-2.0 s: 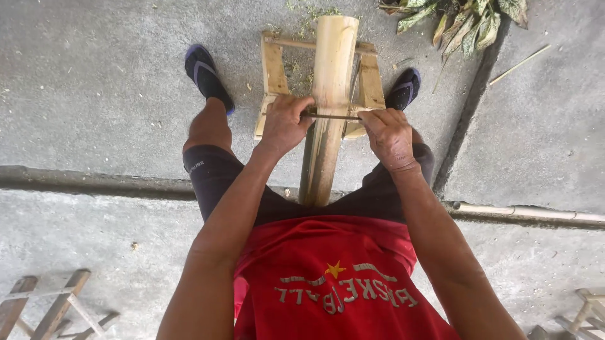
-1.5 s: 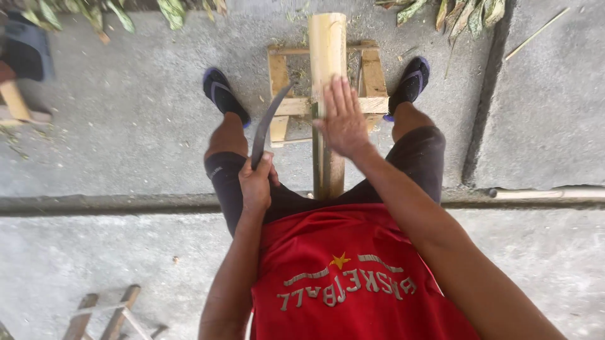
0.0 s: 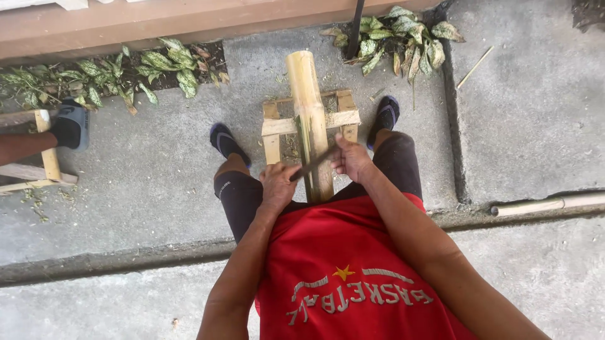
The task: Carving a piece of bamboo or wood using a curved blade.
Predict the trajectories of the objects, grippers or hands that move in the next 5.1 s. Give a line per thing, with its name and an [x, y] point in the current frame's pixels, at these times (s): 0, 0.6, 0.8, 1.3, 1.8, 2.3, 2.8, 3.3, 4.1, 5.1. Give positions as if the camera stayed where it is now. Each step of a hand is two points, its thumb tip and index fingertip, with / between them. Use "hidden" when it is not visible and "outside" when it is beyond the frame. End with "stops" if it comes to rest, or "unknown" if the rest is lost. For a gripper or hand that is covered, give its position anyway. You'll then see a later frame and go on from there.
curved metal knife: [311, 165] [306, 138] [305, 130] [304, 125] [303, 126] [302, 125] [303, 125] [305, 121] [312, 132] [265, 93]
left hand: [300, 179]/[301, 168] [281, 124]/[275, 129] [281, 114]/[274, 117] [279, 110]/[274, 114] [277, 112]/[273, 114] [279, 111]/[274, 112] [277, 108]/[275, 112] [281, 104]/[279, 108] [285, 113]/[281, 113] [276, 113]/[271, 104]
right hand: [343, 134]/[333, 147] [337, 124]/[333, 130] [334, 120]/[332, 123] [337, 116]/[333, 123] [336, 109]/[330, 111] [337, 106]/[333, 106] [336, 115]/[334, 121] [342, 115]/[336, 116] [343, 107]/[338, 108] [322, 60]/[322, 63]

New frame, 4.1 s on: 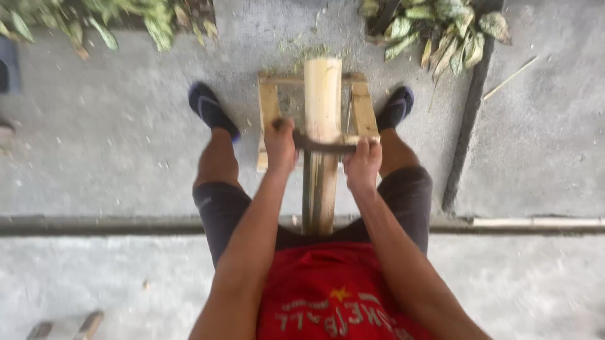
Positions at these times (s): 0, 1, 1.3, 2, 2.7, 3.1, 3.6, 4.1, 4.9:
curved metal knife: [320, 146] [268, 96] [234, 121] [242, 123] [260, 125] [276, 130] [285, 139] [276, 138] [281, 128]
thick bamboo section: [322, 143] [322, 143] [322, 143] [322, 143] [322, 143] [322, 143] [322, 143] [322, 143] [332, 122]
left hand: [288, 111]/[284, 108] [280, 126]/[275, 113] [233, 144]/[239, 151] [235, 142]/[247, 150] [250, 139]/[257, 146] [268, 148]/[271, 154] [279, 159]/[278, 165] [270, 161]/[270, 167] [280, 151]/[281, 155]
right hand: [364, 127]/[358, 125] [356, 73]/[352, 68] [299, 139]/[313, 101] [324, 106]/[316, 79] [311, 163]/[308, 144] [316, 191]/[309, 174] [321, 199]/[313, 182] [336, 182]/[333, 176] [326, 173]/[343, 152]

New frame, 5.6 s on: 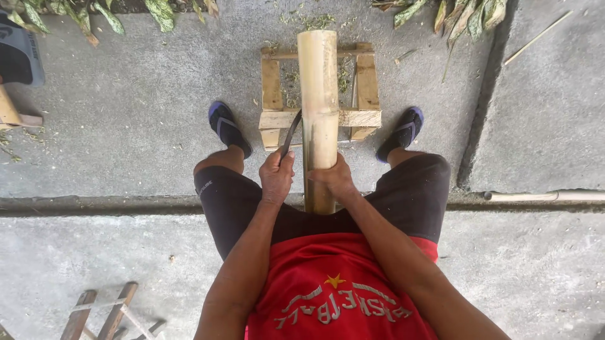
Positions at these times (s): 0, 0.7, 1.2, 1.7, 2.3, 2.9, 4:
curved metal knife: [288, 140] [282, 121] [316, 127] [320, 134] [313, 121] [312, 114] [307, 111]
left hand: [293, 153]/[292, 147] [290, 151]/[291, 145] [291, 124]/[297, 119] [297, 119]/[299, 113] [289, 102]/[289, 103] [286, 108]/[287, 107] [288, 95]/[282, 98]
right hand: [308, 174]/[325, 151] [309, 172]/[342, 155] [304, 169]/[342, 151] stops

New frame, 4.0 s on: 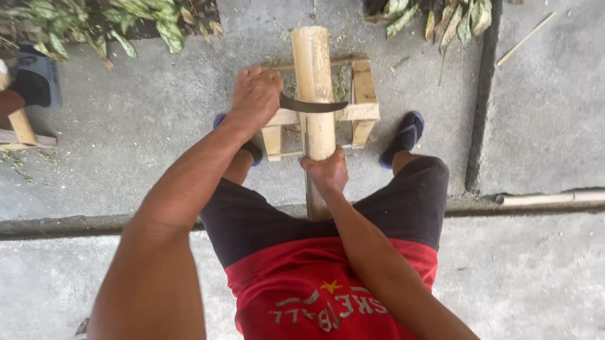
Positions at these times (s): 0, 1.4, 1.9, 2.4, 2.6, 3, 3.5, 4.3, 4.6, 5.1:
curved metal knife: [299, 106] [319, 125] [245, 158] [242, 177] [248, 162] [285, 152] [300, 93] [288, 28] [288, 29] [293, 37]
left hand: [279, 91]/[274, 94] [289, 108]/[289, 113] [260, 172]/[249, 156] [250, 199]/[251, 199] [247, 187]/[249, 187] [273, 172]/[273, 174] [287, 111]/[283, 114] [272, 47]/[264, 51] [273, 48]/[265, 53] [280, 58]/[272, 62]
right hand: [302, 159]/[333, 145] [299, 159]/[329, 143] [300, 171]/[337, 158] [344, 155]/[344, 158] [380, 150]/[374, 162] [365, 159]/[369, 145] [344, 80]/[346, 67] [333, 10]/[331, 15] [332, 11]/[331, 17] [335, 17]/[334, 22]

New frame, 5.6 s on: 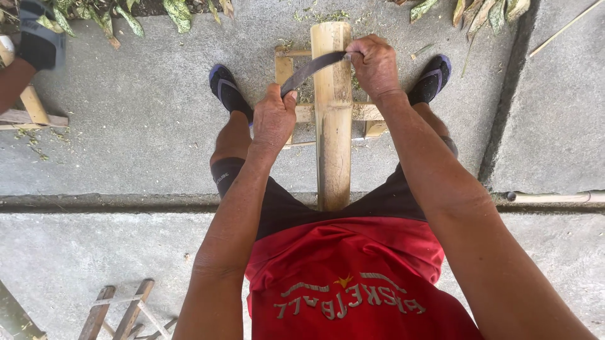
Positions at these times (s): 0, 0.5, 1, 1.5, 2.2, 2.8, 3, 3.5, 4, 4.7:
curved metal knife: [307, 70] [308, 106] [298, 57] [298, 50] [307, 89] [306, 78] [305, 31] [306, 99] [306, 40] [306, 56]
left hand: [293, 93]/[283, 94] [293, 127]/[284, 129] [278, 82]/[272, 88] [282, 74]/[278, 81] [290, 110]/[282, 110] [290, 97]/[281, 99] [288, 58]/[280, 64] [291, 121]/[284, 118] [289, 64]/[282, 68] [290, 79]/[282, 82]
right hand: [349, 49]/[349, 55] [348, 88]/[348, 93] [353, 36]/[347, 46] [345, 30]/[344, 35] [350, 71]/[349, 76] [358, 57]/[350, 66] [361, 15]/[352, 24] [362, 82]/[354, 90] [351, 20]/[349, 27] [350, 40]/[348, 48]

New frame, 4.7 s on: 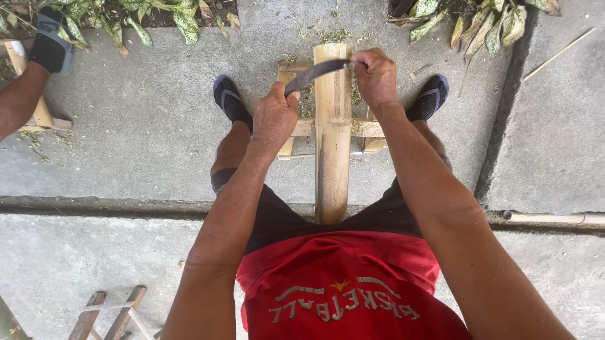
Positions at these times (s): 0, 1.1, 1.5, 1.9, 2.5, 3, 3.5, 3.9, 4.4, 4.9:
curved metal knife: [311, 73] [310, 90] [308, 82] [312, 122] [312, 110] [326, 115] [310, 97] [311, 110] [293, 89] [286, 40]
left hand: [295, 94]/[288, 96] [294, 108]/[284, 107] [293, 102]/[282, 101] [295, 137]/[287, 137] [293, 126]/[290, 117] [310, 128]/[301, 123] [293, 114]/[287, 116] [294, 122]/[289, 123] [280, 105]/[279, 115] [269, 56]/[266, 67]
right hand: [352, 60]/[351, 67] [361, 75]/[356, 83] [355, 67]/[349, 69] [362, 102]/[355, 110] [366, 95]/[361, 102] [449, 139]/[464, 127] [452, 140]/[463, 135] [437, 131]/[442, 128] [337, 71]/[338, 75] [336, 27]/[335, 33]

